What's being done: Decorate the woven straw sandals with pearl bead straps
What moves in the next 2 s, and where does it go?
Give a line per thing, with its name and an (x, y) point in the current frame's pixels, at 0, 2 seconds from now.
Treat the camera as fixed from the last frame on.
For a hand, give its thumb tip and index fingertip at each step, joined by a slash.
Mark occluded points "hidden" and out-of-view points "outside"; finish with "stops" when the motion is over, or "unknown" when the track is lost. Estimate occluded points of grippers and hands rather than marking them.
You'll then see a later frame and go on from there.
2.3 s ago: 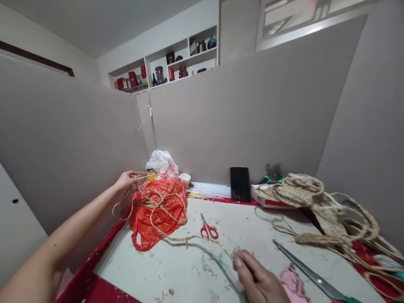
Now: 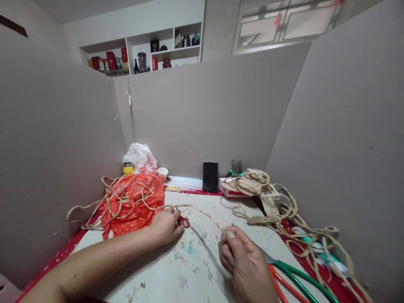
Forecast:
small red-handled scissors: (183, 221) (200, 220)
left hand: (183, 227)/(180, 219) (184, 221)/(185, 208)

